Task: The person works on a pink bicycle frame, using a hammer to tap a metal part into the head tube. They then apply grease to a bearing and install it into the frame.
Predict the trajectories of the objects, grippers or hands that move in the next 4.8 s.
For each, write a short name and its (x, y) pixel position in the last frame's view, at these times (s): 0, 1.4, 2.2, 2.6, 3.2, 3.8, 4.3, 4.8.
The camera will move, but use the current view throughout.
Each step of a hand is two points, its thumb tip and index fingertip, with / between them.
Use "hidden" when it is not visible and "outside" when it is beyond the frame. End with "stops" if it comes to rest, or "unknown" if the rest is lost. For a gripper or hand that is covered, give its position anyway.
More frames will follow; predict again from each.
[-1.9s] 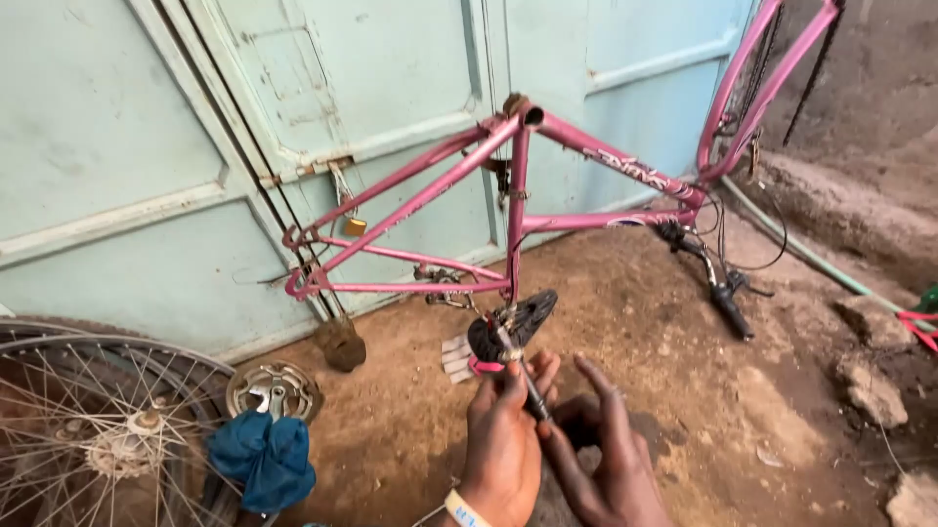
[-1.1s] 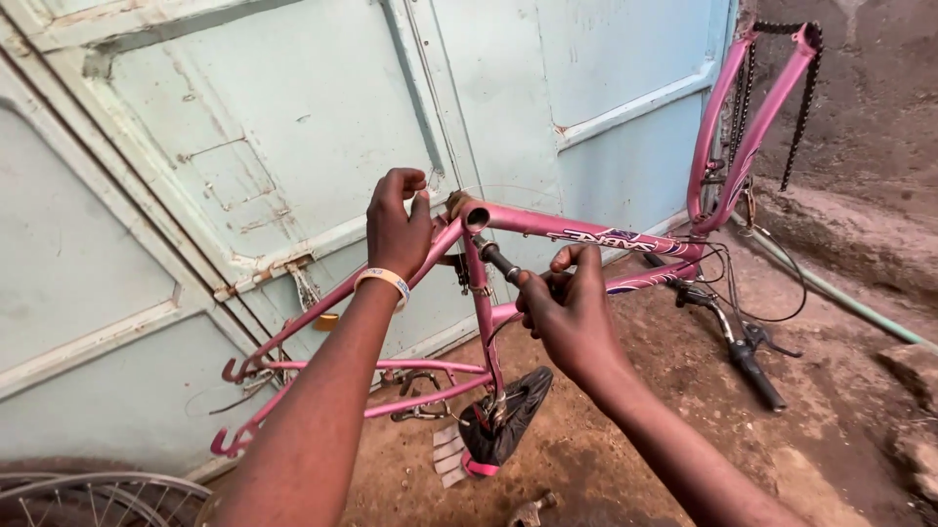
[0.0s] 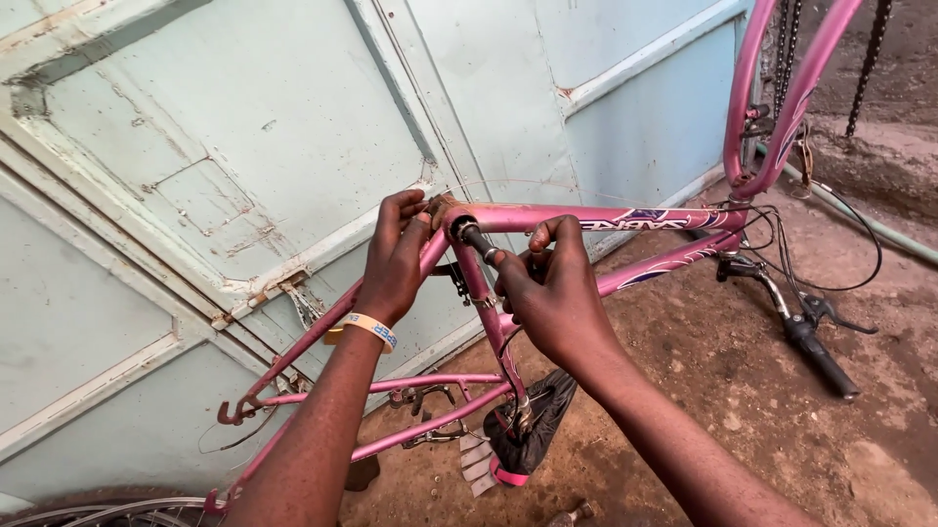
black metal axle spindle with bearing ring: (482, 244) (467, 232) (466, 233) (466, 234) (468, 235) (473, 239) (466, 237) (477, 230)
left hand: (422, 213)/(422, 194) (420, 217)/(416, 192) (425, 215)/(420, 194) (424, 215)/(420, 189) (406, 215)/(419, 202) (401, 215)/(424, 199) (409, 218)/(433, 208) (427, 210)/(440, 193)
right hand: (505, 257)/(534, 243) (486, 234)/(510, 224) (479, 235)/(504, 226) (484, 238)/(509, 227) (482, 237)/(511, 228) (484, 240)/(486, 243) (470, 258)/(489, 248) (491, 233)/(503, 231)

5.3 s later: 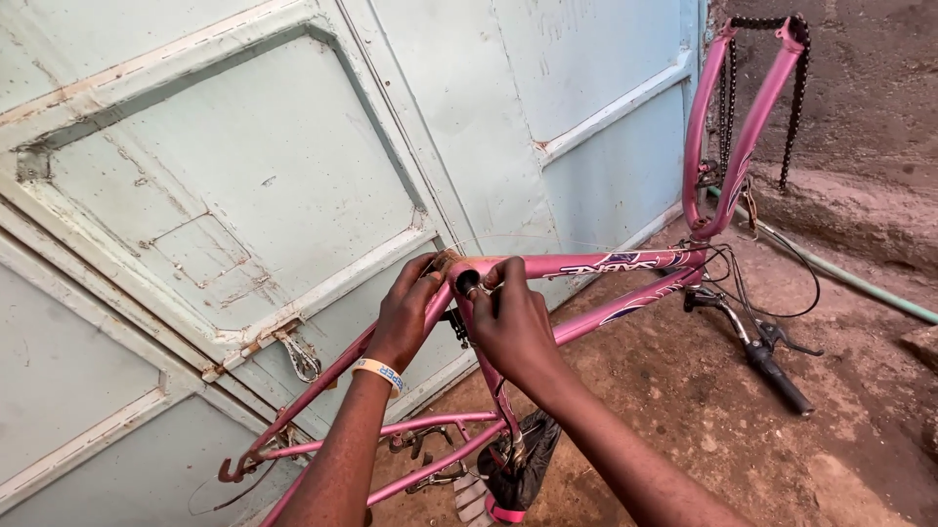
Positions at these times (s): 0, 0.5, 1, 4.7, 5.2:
left hand: (440, 269)/(442, 250) (434, 277)/(437, 252) (421, 274)/(412, 246) (415, 275)/(420, 292) (414, 270)/(417, 285)
right hand: (472, 301)/(484, 293) (477, 295)/(484, 297) (496, 293)/(504, 297) unknown

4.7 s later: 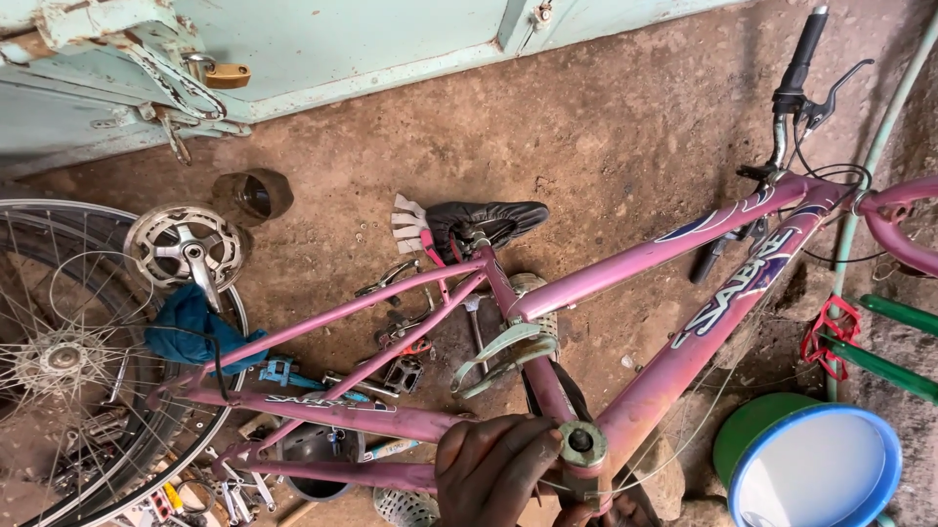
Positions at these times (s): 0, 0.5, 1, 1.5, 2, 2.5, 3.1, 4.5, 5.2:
black metal axle spindle with bearing ring: hidden hidden hidden hidden hidden hidden (581, 451) (630, 475) (603, 405)
left hand: (586, 496)/(557, 437) (590, 496)/(562, 435) (595, 497)/(565, 434) (597, 496)/(562, 435) (592, 508)/(562, 440) (616, 490)/(574, 417) (613, 468)/(584, 392) (624, 438)/(594, 366) (591, 331)/(546, 331)

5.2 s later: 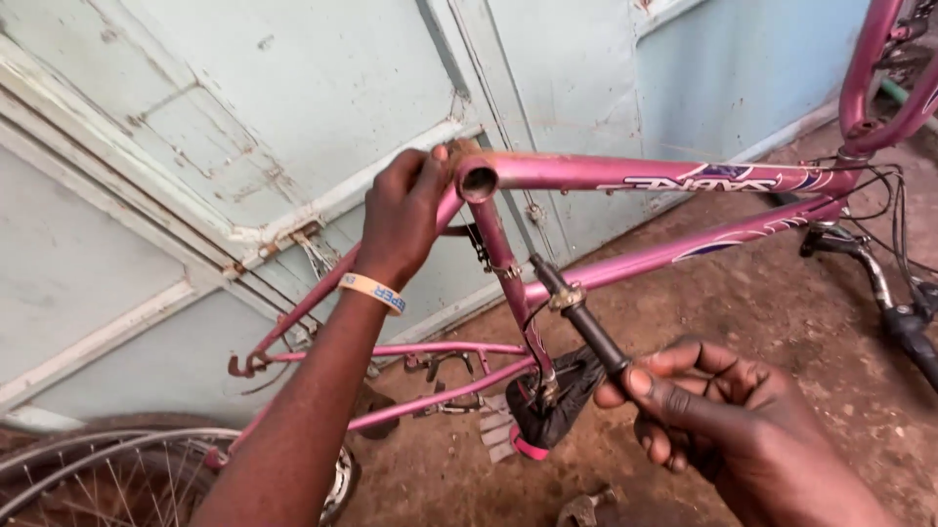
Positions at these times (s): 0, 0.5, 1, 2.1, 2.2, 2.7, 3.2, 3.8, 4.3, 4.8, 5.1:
black metal axle spindle with bearing ring: (589, 331) (590, 362) (581, 386) (597, 385) (601, 385) (602, 383) (592, 383) (629, 369) (618, 345) (578, 330) (587, 333)
left hand: (437, 154)/(432, 196) (427, 143)/(433, 174) (420, 139)/(420, 171) (431, 153)/(435, 143) (428, 157)/(435, 140) (431, 159)/(439, 142) (454, 160)/(439, 156) (486, 176)/(466, 156) (444, 160)/(456, 154) (418, 146)/(440, 146) (414, 151)/(442, 144)
right hand: (634, 391)/(637, 380) (646, 432)/(649, 432) (637, 457)/(647, 455) (647, 451)/(669, 454) (650, 453)/(670, 456) (649, 450)/(658, 455) (643, 452)/(663, 455) (676, 444)/(696, 447) (655, 410)/(673, 413) (616, 378)/(630, 385) (622, 387)/(633, 386)

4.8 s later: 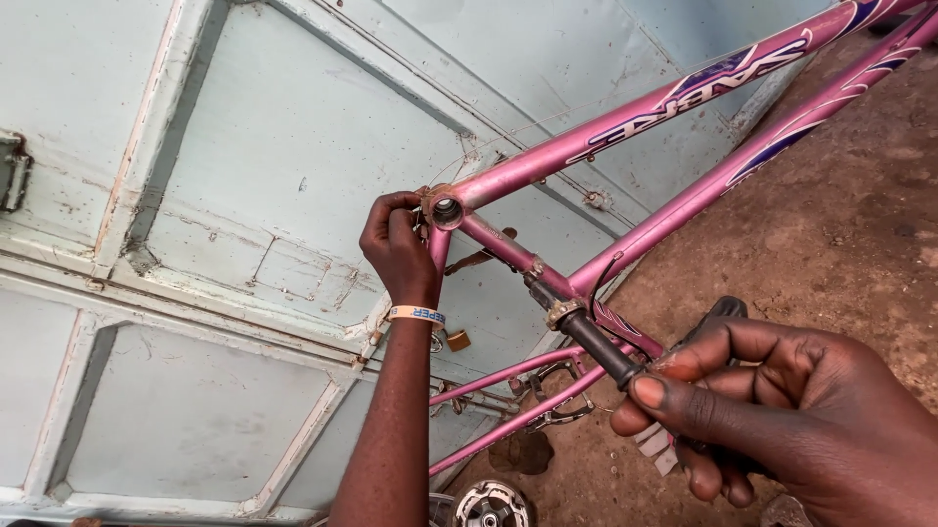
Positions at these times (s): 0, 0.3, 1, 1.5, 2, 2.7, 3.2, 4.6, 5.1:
black metal axle spindle with bearing ring: (592, 340) (605, 338) (498, 291) (449, 268) (462, 255) (459, 249) (444, 246) (467, 252) (465, 242)
left hand: (404, 216)/(423, 206) (402, 222)/(424, 203) (407, 224)/(415, 209) (412, 226)/(427, 209) (418, 223)/(429, 206) (422, 223)/(433, 205) (423, 220)/(434, 201) (420, 225)/(432, 203) (418, 226)/(428, 202)
right hand: (653, 380)/(673, 383) (665, 387)/(680, 383) (530, 320)/(553, 318) (459, 281)/(494, 276) (468, 263)/(502, 259) (453, 258)/(486, 254) (430, 241)/(466, 242) (467, 275)/(488, 274) (469, 253)/(490, 267)

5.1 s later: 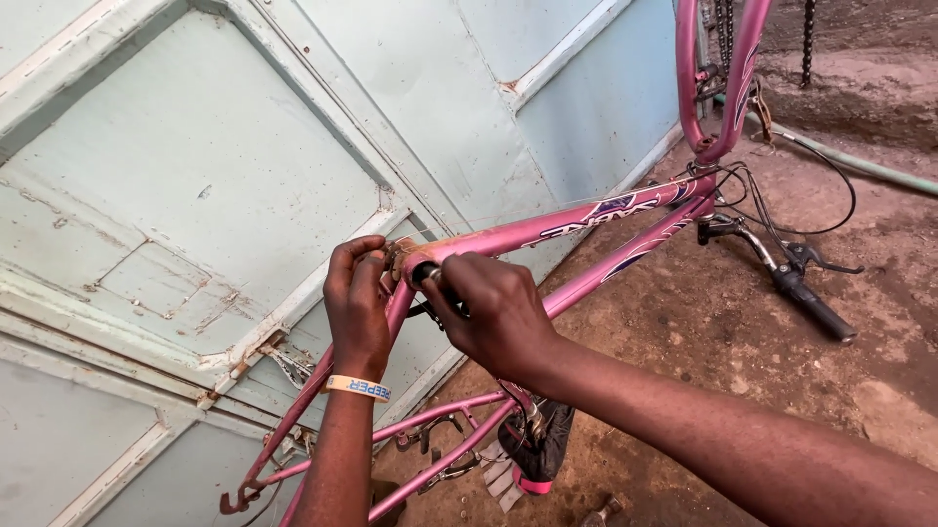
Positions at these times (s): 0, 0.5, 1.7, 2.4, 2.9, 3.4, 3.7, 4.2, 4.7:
black metal axle spindle with bearing ring: (429, 272) (435, 284) (426, 279) (431, 292) (443, 300) (449, 298) (446, 299) (445, 296) (458, 309)
left hand: (379, 253)/(384, 235) (377, 260)/(380, 236) (376, 261)/(379, 239) (376, 267)/(378, 247) (367, 268)/(378, 251) (372, 272)/(381, 249) (375, 274)/(384, 252) (370, 276)/(380, 256) (368, 277)/(378, 257)
right hand: (431, 282)/(447, 295) (432, 298)/(452, 310) (428, 282)/(441, 302) (422, 301)/(430, 317) (435, 304)/(453, 316) (441, 299)/(457, 321) (435, 295)/(456, 321) (440, 300)/(452, 325) (444, 316)/(471, 338)

